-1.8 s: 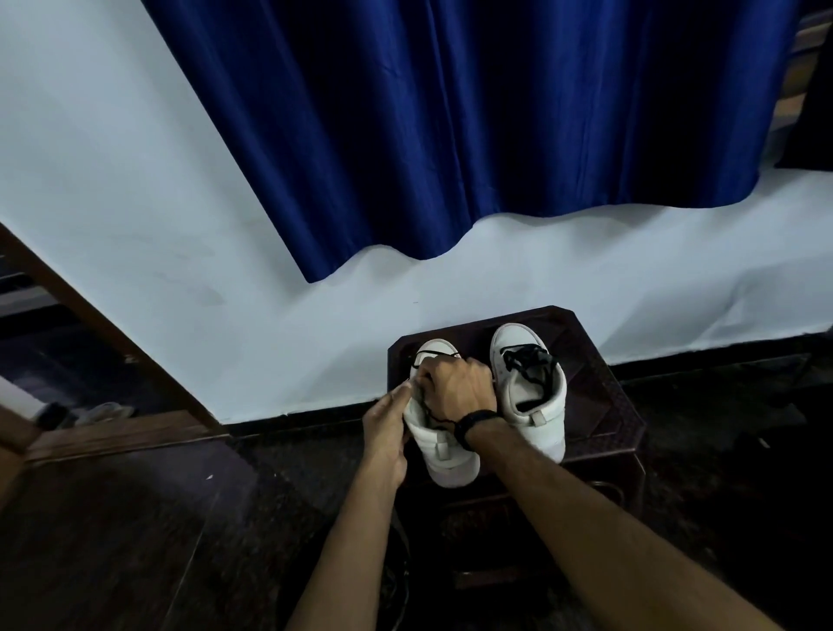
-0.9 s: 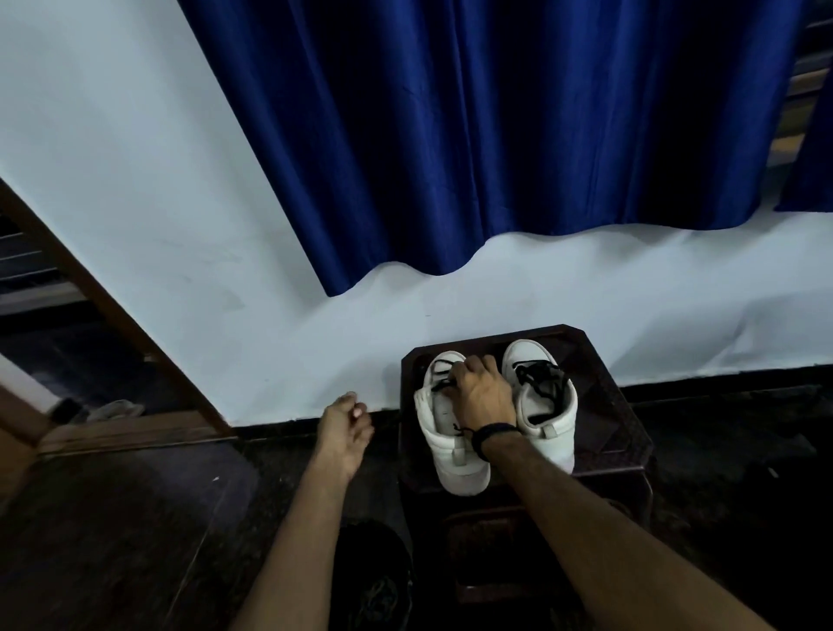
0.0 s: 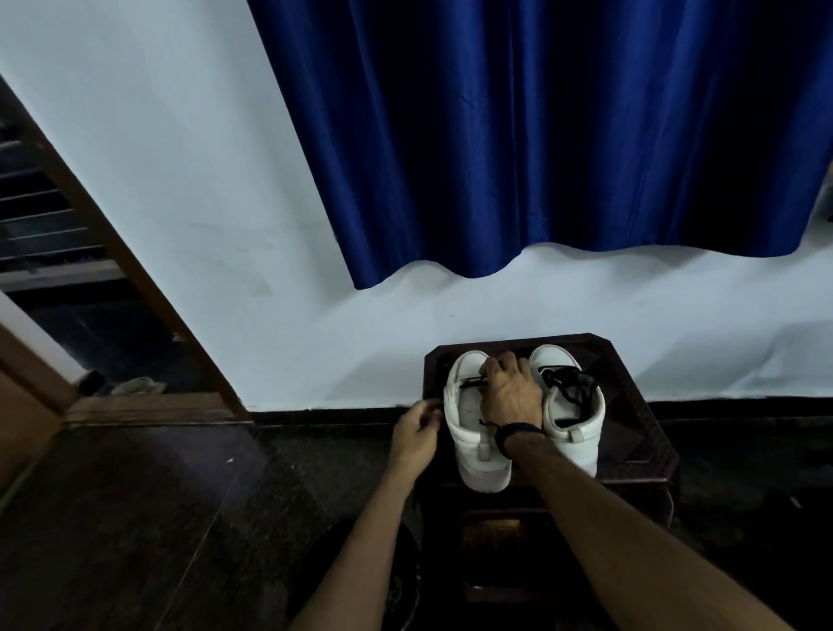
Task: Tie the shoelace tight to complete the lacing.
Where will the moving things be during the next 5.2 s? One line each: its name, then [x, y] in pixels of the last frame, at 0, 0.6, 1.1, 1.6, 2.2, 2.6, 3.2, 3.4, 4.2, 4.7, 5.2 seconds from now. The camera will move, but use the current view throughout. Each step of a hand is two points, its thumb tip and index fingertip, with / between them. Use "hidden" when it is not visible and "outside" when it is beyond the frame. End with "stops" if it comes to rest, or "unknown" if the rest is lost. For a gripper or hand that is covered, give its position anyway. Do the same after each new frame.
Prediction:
black shoelace: [469, 383] [472, 383] [473, 381] [455, 379] [447, 363] [483, 381] [489, 367] [482, 372] [494, 380] stops
left hand: [439, 418]/[446, 411] [433, 438]/[438, 453] [443, 395]/[453, 396] [411, 352]/[406, 368] [402, 350]/[412, 339] [487, 323]/[500, 346] [484, 347]/[499, 360] [474, 358]/[480, 378] [480, 388]/[480, 401] stops
right hand: [499, 400]/[493, 383] [498, 416]/[496, 388] [500, 413]/[497, 388] [496, 408]/[493, 382] [488, 332]/[482, 358] [475, 348]/[482, 365] [484, 357]/[488, 359] [493, 366]/[496, 363] [514, 389]/[507, 387] [499, 380]/[507, 386] [495, 377]/[503, 385]

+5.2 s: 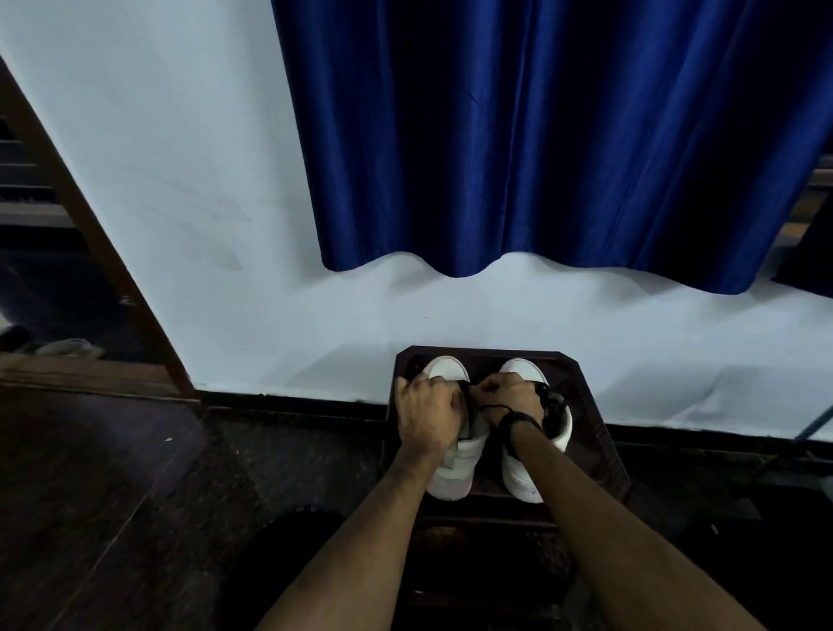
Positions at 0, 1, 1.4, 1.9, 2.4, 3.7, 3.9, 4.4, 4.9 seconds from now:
left hand: [447, 400]/[447, 412] [461, 407]/[456, 412] [466, 407]/[460, 414] [462, 392]/[456, 409] [463, 409]/[459, 410] [425, 414]/[417, 383] [425, 416]/[418, 384] [423, 413]/[418, 385] [429, 403]/[426, 388]
right hand: [468, 385]/[475, 394] [475, 403]/[476, 400] [472, 395]/[474, 396] [481, 398]/[476, 395] [473, 389]/[481, 395] [520, 410]/[531, 386] [533, 355]/[546, 337] [518, 362]/[517, 380] [506, 379]/[509, 402]

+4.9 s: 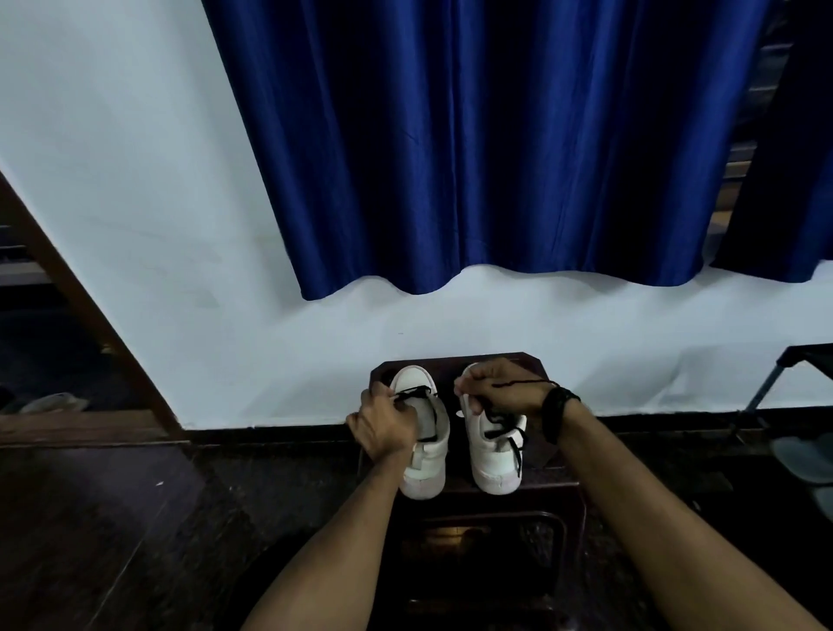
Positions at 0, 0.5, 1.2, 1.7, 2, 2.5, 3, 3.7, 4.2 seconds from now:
black shoelace: [419, 393] [440, 387] [418, 394] [416, 386] [408, 395] [404, 394] stops
left hand: [398, 412]/[394, 398] [461, 378]/[482, 408] [419, 383]/[412, 394] [415, 375]/[411, 389] [395, 401]/[396, 409] [383, 401]/[389, 409] [391, 401]/[394, 404] [387, 415]/[393, 403] [321, 396]/[324, 402]
right hand: [455, 379]/[459, 400] [465, 343]/[460, 341] [418, 385]/[414, 391] [416, 394]/[407, 387] [419, 382]/[405, 377] [417, 394]/[416, 398] [390, 396]/[412, 406] [392, 403]/[414, 413] [412, 417]/[423, 415]

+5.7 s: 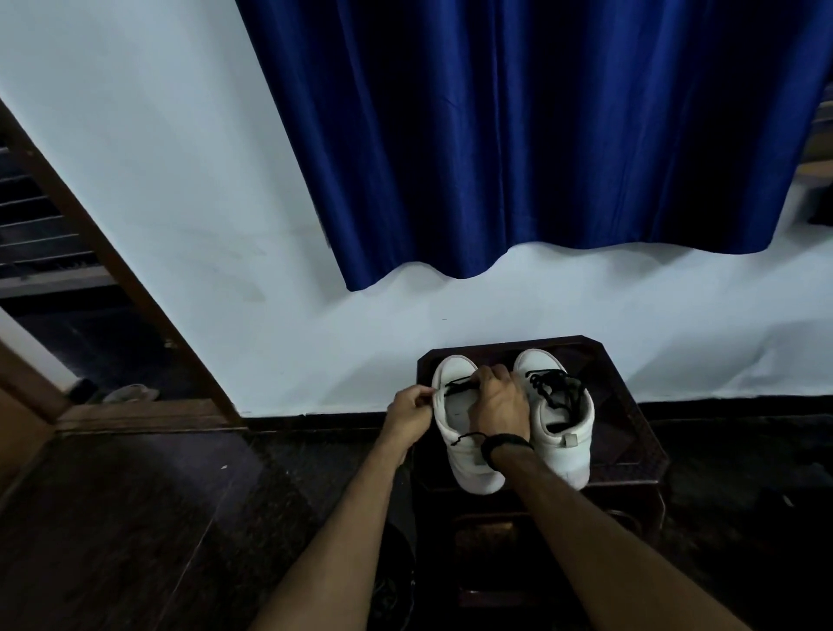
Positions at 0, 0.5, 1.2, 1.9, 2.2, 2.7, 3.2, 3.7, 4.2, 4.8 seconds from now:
black shoelace: [456, 385] [430, 384] [429, 398] [463, 386] [478, 385] [481, 386] [484, 387] stops
left hand: [431, 411]/[444, 400] [398, 352]/[393, 370] [385, 372]/[366, 377] [446, 376]/[457, 385] [466, 375]/[463, 374] [471, 384]/[473, 389] [477, 384]/[478, 388] [486, 382]/[482, 385] [480, 389]/[477, 401] [479, 394]/[477, 401]
right hand: [487, 406]/[482, 385] [476, 394]/[471, 374] [491, 405]/[481, 412] [501, 392]/[513, 389] [485, 386]/[486, 389] [500, 394]/[497, 395] [502, 398]/[501, 396] [495, 395]/[496, 394] [501, 395]/[497, 397] [507, 382]/[512, 377]

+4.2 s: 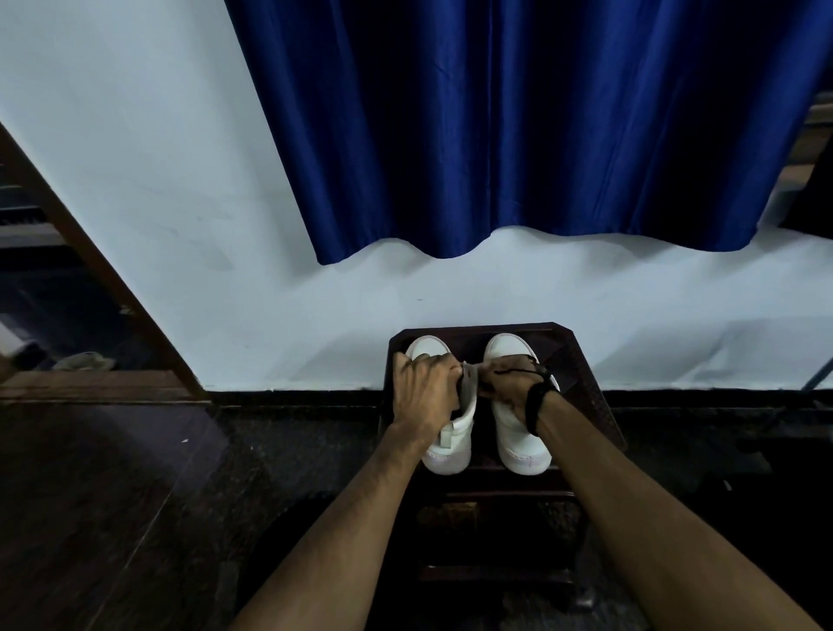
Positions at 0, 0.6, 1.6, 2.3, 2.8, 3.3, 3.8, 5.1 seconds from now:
black shoelace: [461, 368] [461, 365] [457, 364] [440, 367] [434, 367] [423, 374] [415, 372] [434, 366]
left hand: [451, 371]/[447, 382] [449, 375]/[447, 382] [422, 393]/[412, 362] [428, 377]/[410, 365] [425, 395]/[414, 380] [428, 397]/[403, 386] [385, 348]/[390, 373] [414, 358]/[425, 373]
right hand: [471, 378]/[467, 379] [478, 365]/[483, 360] [534, 314]/[523, 324] [520, 325]/[515, 347] [506, 376]/[522, 388] [470, 377]/[474, 356] [412, 397]/[412, 392] [458, 373]/[471, 378]

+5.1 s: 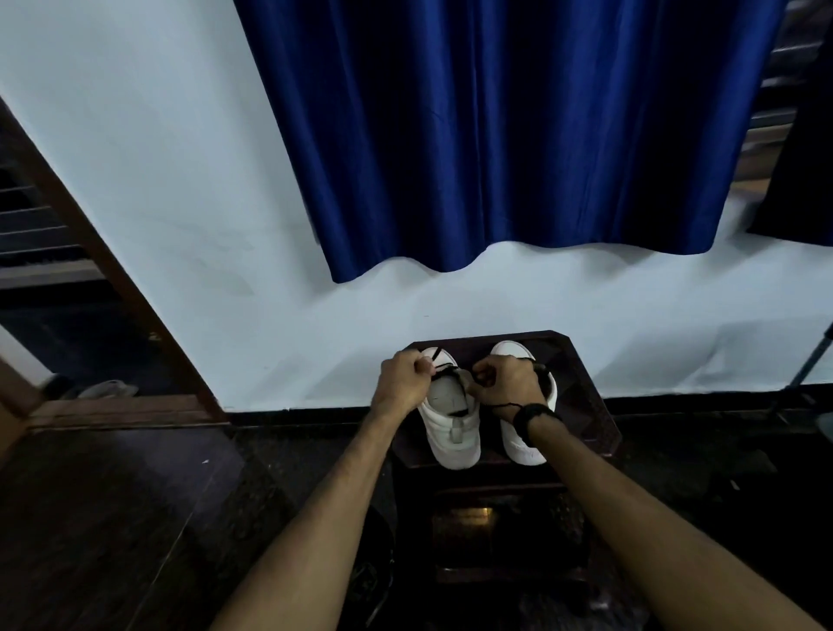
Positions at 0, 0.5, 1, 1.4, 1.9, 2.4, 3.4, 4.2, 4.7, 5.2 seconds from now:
black shoelace: [441, 368] [453, 368] [446, 368] [459, 368] [449, 364] [470, 370] [466, 374] [447, 368] stops
left hand: [424, 362]/[434, 375] [444, 373]/[445, 378] [453, 382]/[451, 390] [453, 378]/[452, 382] [465, 370]/[463, 375] [463, 373]/[464, 372] [468, 367]/[467, 369] [433, 403]/[416, 371] [434, 394]/[423, 378] [433, 395]/[424, 377]
right hand: [463, 373]/[475, 378] [491, 386]/[482, 379] [484, 385]/[482, 382] [475, 372]/[477, 379] [474, 381]/[476, 379] [468, 373]/[472, 376] [477, 376]/[477, 378] [507, 361]/[515, 355] [504, 409]/[503, 421] [490, 378]/[484, 376]

